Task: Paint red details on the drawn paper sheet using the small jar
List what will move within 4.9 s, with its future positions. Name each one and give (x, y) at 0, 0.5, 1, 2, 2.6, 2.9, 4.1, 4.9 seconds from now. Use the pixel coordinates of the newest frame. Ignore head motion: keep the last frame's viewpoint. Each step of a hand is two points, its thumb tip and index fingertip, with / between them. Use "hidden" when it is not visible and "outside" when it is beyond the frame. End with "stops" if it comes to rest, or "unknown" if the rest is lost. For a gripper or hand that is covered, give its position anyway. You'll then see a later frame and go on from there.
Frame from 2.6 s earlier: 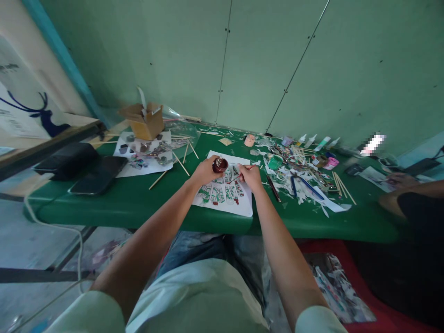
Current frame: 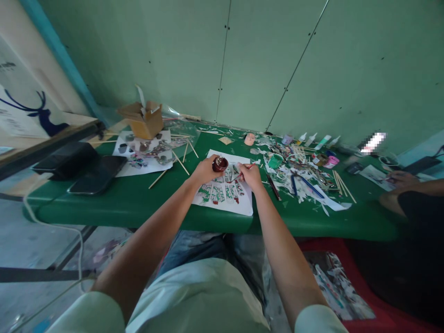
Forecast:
right hand: (239, 163)/(240, 174) (239, 163)/(240, 174) (239, 163)/(241, 174) (239, 163)/(241, 173) (239, 163)/(241, 174) (239, 163)/(241, 173) (235, 165)/(237, 175) (252, 155)/(248, 166)

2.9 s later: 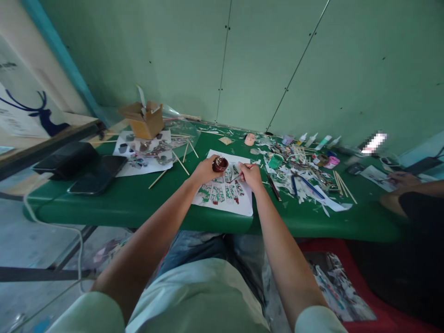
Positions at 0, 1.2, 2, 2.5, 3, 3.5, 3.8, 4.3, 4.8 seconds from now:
right hand: (239, 163)/(241, 173) (235, 164)/(237, 175) (252, 155)/(248, 166) (242, 159)/(240, 167) (248, 156)/(245, 165) (249, 156)/(247, 167) (251, 156)/(248, 166) (242, 159)/(240, 171) (236, 163)/(238, 174)

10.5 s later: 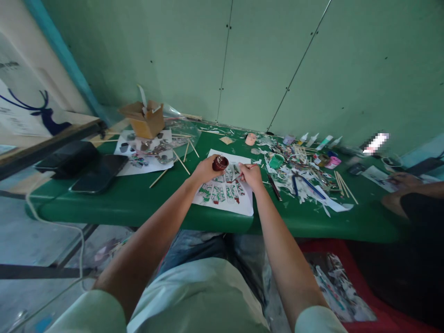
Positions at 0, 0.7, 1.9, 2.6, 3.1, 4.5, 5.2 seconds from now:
right hand: (239, 163)/(241, 174) (238, 162)/(238, 173) (236, 164)/(237, 174) (236, 164)/(237, 174) (237, 163)/(239, 173) (252, 156)/(246, 165) (240, 163)/(241, 173)

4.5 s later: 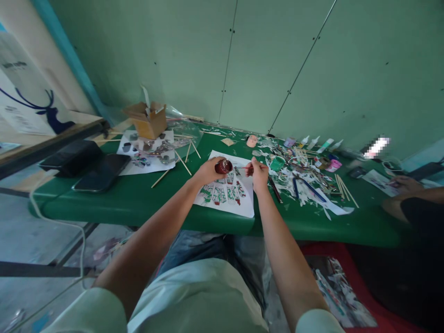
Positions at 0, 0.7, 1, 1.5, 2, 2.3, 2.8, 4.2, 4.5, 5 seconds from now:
right hand: (254, 157)/(248, 167) (241, 164)/(243, 175) stops

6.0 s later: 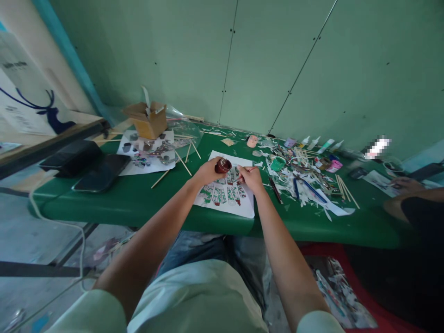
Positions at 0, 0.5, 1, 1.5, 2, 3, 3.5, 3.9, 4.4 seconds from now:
left hand: (226, 176)/(225, 160) (226, 176)/(224, 160) (226, 172)/(218, 161) (222, 168)/(213, 160) (225, 172)/(215, 160) stops
right hand: (238, 165)/(240, 176) (241, 163)/(242, 173) (251, 159)/(249, 171) (245, 161)/(244, 172) (245, 161)/(243, 171) (240, 164)/(240, 175) stops

